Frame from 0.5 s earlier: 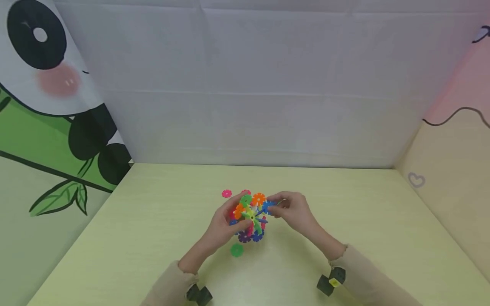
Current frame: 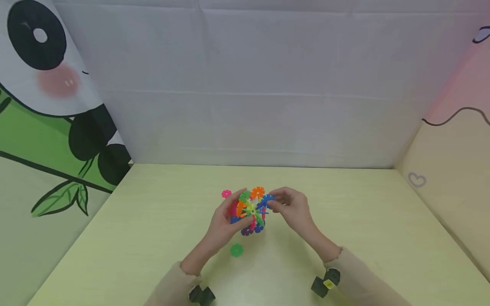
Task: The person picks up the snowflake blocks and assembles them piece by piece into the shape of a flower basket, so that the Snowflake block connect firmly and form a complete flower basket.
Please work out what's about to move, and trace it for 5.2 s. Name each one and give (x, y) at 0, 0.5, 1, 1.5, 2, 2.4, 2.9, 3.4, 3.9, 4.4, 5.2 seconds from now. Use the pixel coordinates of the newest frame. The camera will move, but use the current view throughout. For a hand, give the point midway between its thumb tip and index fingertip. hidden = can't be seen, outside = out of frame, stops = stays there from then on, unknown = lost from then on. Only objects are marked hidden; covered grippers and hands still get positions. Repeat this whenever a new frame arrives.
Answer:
multicolored snowflake block basket: (250, 212) (252, 222) (245, 224) (246, 224) (248, 217) (251, 216) (252, 217) (252, 219) (258, 216) (258, 225) (239, 228)
orange snowflake block: (240, 208) (238, 222) (236, 235) (235, 235) (237, 229) (240, 229) (244, 231) (244, 236) (253, 231) (263, 243) (240, 246)
light green snowflake block: (245, 196) (240, 207) (235, 217) (235, 216) (234, 210) (237, 209) (239, 212) (239, 216) (245, 214) (249, 237) (227, 238)
orange snowflake block: (258, 193) (251, 205) (242, 206) (242, 206) (241, 201) (243, 200) (245, 201) (245, 204) (247, 202) (242, 219) (222, 221)
blue snowflake block: (267, 201) (262, 206) (255, 207) (255, 207) (254, 199) (257, 198) (258, 199) (257, 202) (259, 198) (249, 211) (229, 214)
dark green snowflake block: hidden hidden (276, 202) (277, 202) (272, 199) (271, 203) (269, 201) (267, 204) (270, 199) (260, 204) (242, 209)
left hand: (243, 203) (246, 208) (238, 210) (238, 210) (236, 203) (238, 203) (242, 204) (242, 208) (241, 204) (246, 212) (226, 213)
right hand: (261, 200) (256, 203) (271, 196) (269, 202) (266, 198) (265, 203) (261, 201) (259, 204) (264, 198) (254, 202) (255, 205)

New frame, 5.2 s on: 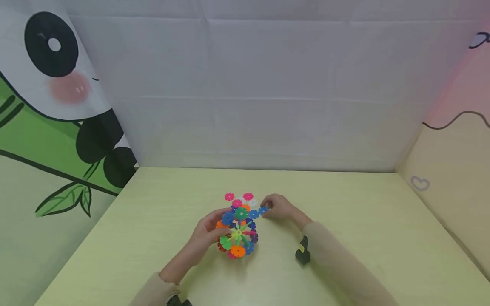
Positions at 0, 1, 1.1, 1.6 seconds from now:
multicolored snowflake block basket: (237, 233) (250, 228) (250, 226) (248, 221)
orange snowflake block: (238, 252) (251, 247) (252, 245) (254, 239)
light green snowflake block: (225, 243) (238, 237) (240, 236) (243, 236)
orange snowflake block: (220, 225) (233, 219) stops
blue snowflake block: (228, 218) (241, 212) (242, 211) (245, 211)
dark green snowflake block: (240, 214) (255, 208) (256, 207) (258, 205)
left hand: (225, 218) (238, 211) (238, 209) (246, 210)

